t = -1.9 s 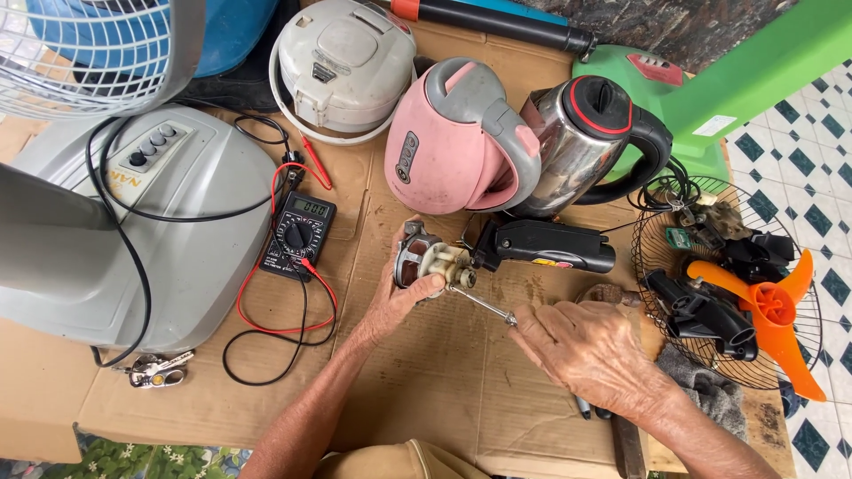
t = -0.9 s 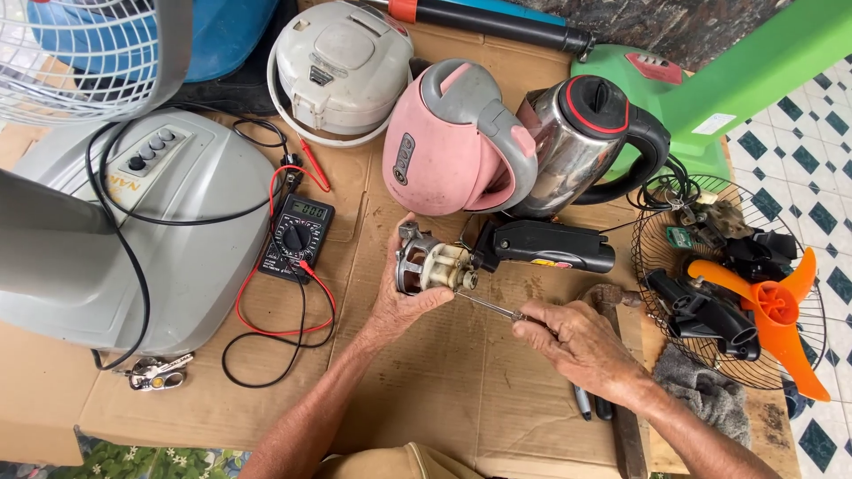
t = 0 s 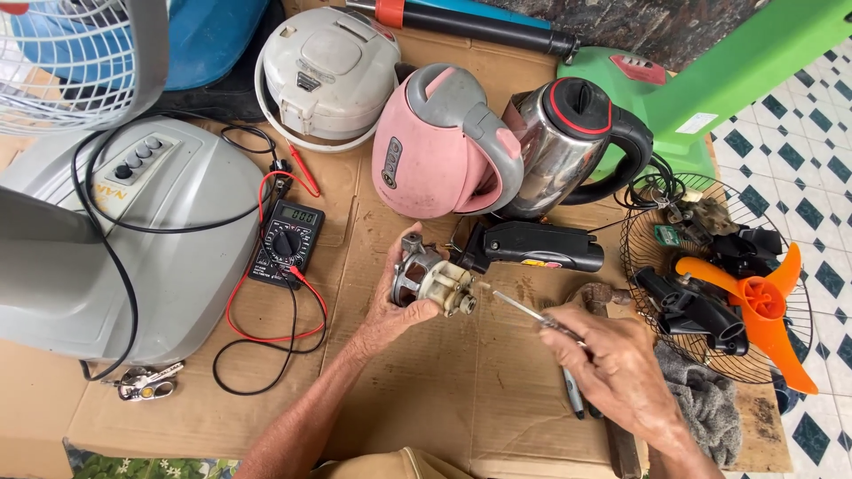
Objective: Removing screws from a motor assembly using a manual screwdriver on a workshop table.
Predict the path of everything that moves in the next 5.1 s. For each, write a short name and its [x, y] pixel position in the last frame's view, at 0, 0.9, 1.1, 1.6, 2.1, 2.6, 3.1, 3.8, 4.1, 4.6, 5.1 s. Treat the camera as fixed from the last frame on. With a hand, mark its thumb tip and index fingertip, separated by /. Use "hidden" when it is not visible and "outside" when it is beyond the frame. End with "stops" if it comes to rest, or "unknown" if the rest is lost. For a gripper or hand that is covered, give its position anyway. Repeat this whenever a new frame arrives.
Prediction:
long metal screwdriver: [543, 319] [511, 319] [512, 320] [512, 321] [509, 317] [513, 321] [510, 320] [512, 320] [508, 319] [500, 316] [495, 311]
left hand: [434, 306]/[417, 228] [430, 306]/[417, 229] [431, 306]/[418, 231] [435, 318]/[411, 231] [439, 314]/[408, 230] [440, 323]/[413, 231] [441, 317]/[415, 230] [447, 327]/[428, 235] [437, 327]/[433, 238] [421, 303]/[429, 235] [419, 285]/[423, 235]
right hand: [543, 337]/[542, 319] [514, 334]/[515, 321] [515, 335]/[517, 322] [508, 339]/[513, 315] [507, 326]/[513, 310] [513, 331]/[526, 348] [509, 331]/[518, 323] [522, 325]/[520, 353] [512, 327]/[539, 350] [503, 325]/[522, 347] [497, 320]/[490, 331]

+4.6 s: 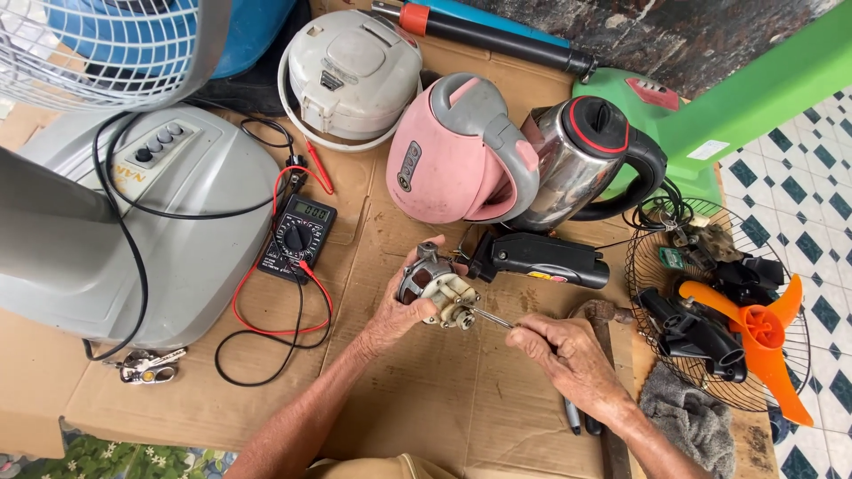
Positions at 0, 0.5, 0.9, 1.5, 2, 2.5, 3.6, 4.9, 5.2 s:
metal fan motor with cream plastic gearbox: [439, 289] [436, 286] [439, 286] [424, 281] [421, 280] [422, 279] [413, 272] stops
long metal screwdriver: [509, 325] [502, 320] [502, 323] [503, 321] [509, 317] [514, 315] [503, 292] [487, 275] [503, 286]
left hand: [432, 306]/[443, 240] [431, 288]/[436, 239] [438, 299]/[441, 243] [421, 292]/[426, 234] [414, 286]/[425, 233] [418, 286]/[426, 235] [404, 268]/[416, 233] [397, 263]/[408, 228] [401, 266]/[414, 233]
right hand: [512, 334]/[528, 358] [505, 328]/[496, 339] [507, 331]/[496, 344] [506, 331]/[496, 343] [511, 325]/[504, 336] [514, 325]/[508, 332] [505, 305]/[505, 288] [494, 289]/[494, 270] [511, 299]/[516, 279]

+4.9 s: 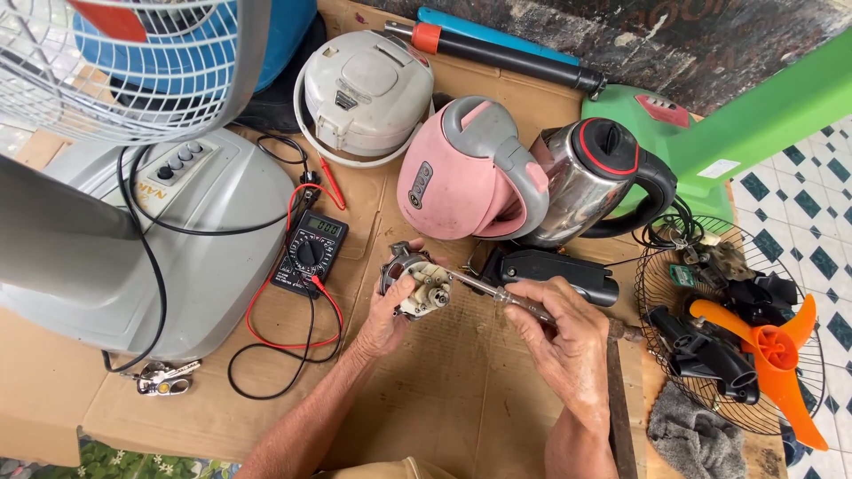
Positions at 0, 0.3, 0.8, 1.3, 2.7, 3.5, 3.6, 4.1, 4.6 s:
metal fan motor with cream plastic gearbox: [417, 282] [422, 285] [447, 283] [468, 278] [482, 274] [484, 271] [486, 271] stops
long metal screwdriver: [502, 294] [518, 305] [572, 310] [574, 329] [590, 334] stops
left hand: [412, 278]/[422, 243] [416, 281]/[427, 248] [440, 280]/[452, 242] [470, 294]/[472, 224] [490, 291]/[486, 219] [493, 290]/[486, 219] [497, 291]/[490, 221] [516, 309]/[496, 212] [518, 319]/[490, 211]
right hand: [509, 308]/[508, 289] [526, 319]/[531, 299] [571, 323]/[589, 306] [578, 341]/[599, 329] [606, 353]/[600, 328] [596, 355]/[598, 333] [596, 355]/[597, 333] [609, 351]/[600, 320] [603, 348]/[597, 332]

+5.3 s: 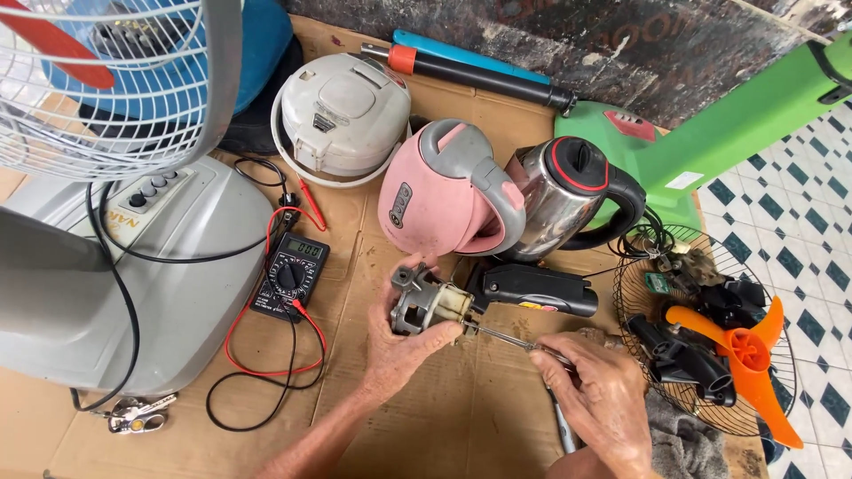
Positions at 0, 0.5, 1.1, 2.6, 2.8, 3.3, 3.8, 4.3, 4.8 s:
long metal screwdriver: [532, 346] [526, 344] [521, 357] [517, 379] [515, 380] [514, 384] [525, 372] stops
left hand: [459, 328]/[424, 258] [460, 326]/[432, 267] [459, 332]/[428, 257] [449, 345]/[440, 266] [447, 341]/[438, 264] [446, 342]/[440, 270] [453, 350]/[439, 271] [458, 351]/[445, 278] [458, 351]/[446, 276]
right hand: [536, 353]/[541, 343] [531, 348]/[534, 341] [522, 368]/[527, 348] [518, 390]/[536, 399] [513, 391]/[525, 367] [517, 388]/[529, 379] [531, 382]/[534, 379] [522, 387]/[543, 393] [529, 384]/[548, 392]

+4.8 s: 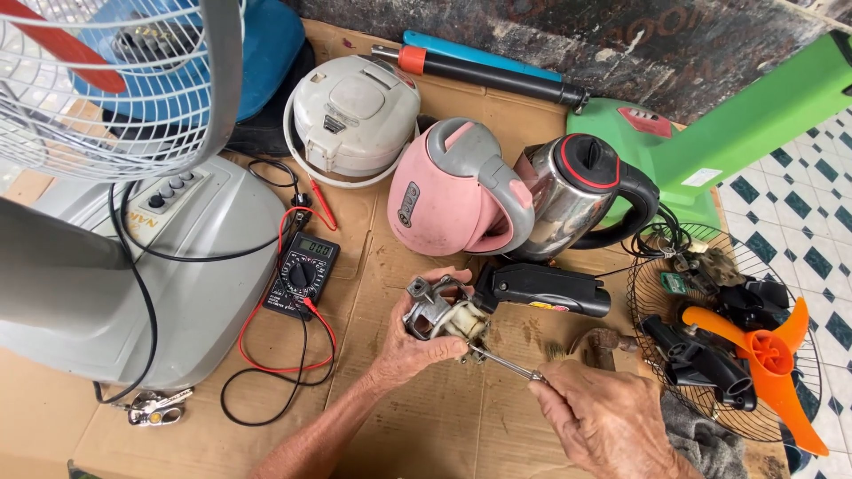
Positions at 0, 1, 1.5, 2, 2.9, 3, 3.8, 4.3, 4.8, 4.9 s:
long metal screwdriver: [532, 375] [515, 367] [522, 358] [551, 347] [518, 332] [517, 337] [524, 358] [516, 359] [520, 357] [524, 359]
left hand: [465, 347]/[454, 273] [460, 331]/[453, 275] [459, 324]/[450, 270] [446, 330]/[441, 265] [439, 324]/[460, 266] [432, 312]/[459, 267] [421, 293]/[449, 266] [422, 293]/[446, 265] stops
right hand: [537, 383]/[556, 391] [536, 371]/[538, 365] [535, 353]/[538, 352] [537, 369]/[539, 357] [502, 336]/[521, 321] [499, 341]/[520, 327] [521, 373]/[533, 354] [518, 372]/[523, 351] [521, 369]/[526, 349] [524, 371]/[531, 349]

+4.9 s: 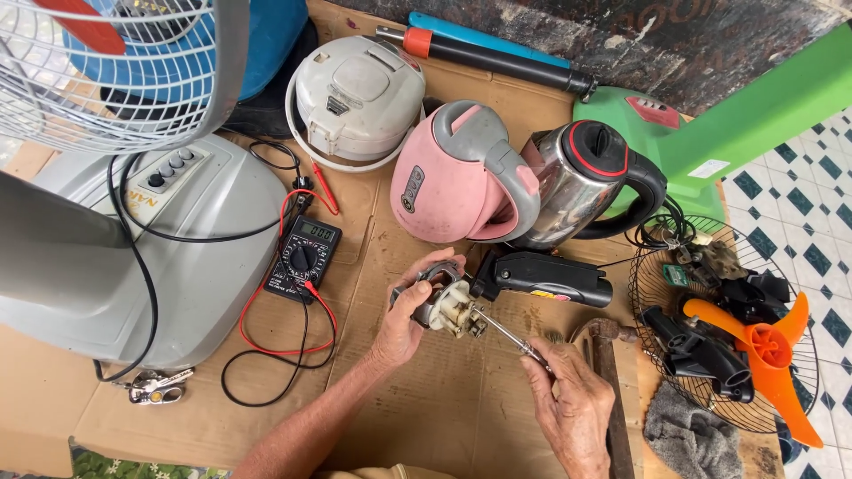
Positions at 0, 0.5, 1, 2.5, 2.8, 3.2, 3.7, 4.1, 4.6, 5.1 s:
metal fan motor with cream plastic gearbox: [443, 301] [447, 302] [449, 302] [446, 315] [445, 314] [438, 312] [440, 320] [446, 318] [429, 306] [430, 309]
long metal screwdriver: [524, 347] [531, 346] [537, 345] [537, 360] [533, 359] [526, 356] [510, 341] [513, 328] [525, 353] [501, 356]
left hand: [430, 283]/[451, 254] [436, 297]/[450, 247] [439, 293]/[455, 252] [434, 305]/[458, 269] [432, 299]/[454, 264] [425, 295]/[449, 264] [432, 291]/[457, 273] [433, 286]/[459, 273] [408, 282]/[437, 257] [412, 286]/[442, 261]
right hand: [524, 360]/[532, 338] [537, 356]/[533, 342] [538, 353]/[541, 337] [540, 375]/[532, 365] [537, 371]/[538, 352] [537, 363]/[537, 341] [535, 360]/[524, 322] [560, 334]/[523, 313] [538, 366]/[523, 352] [511, 368]/[497, 356]

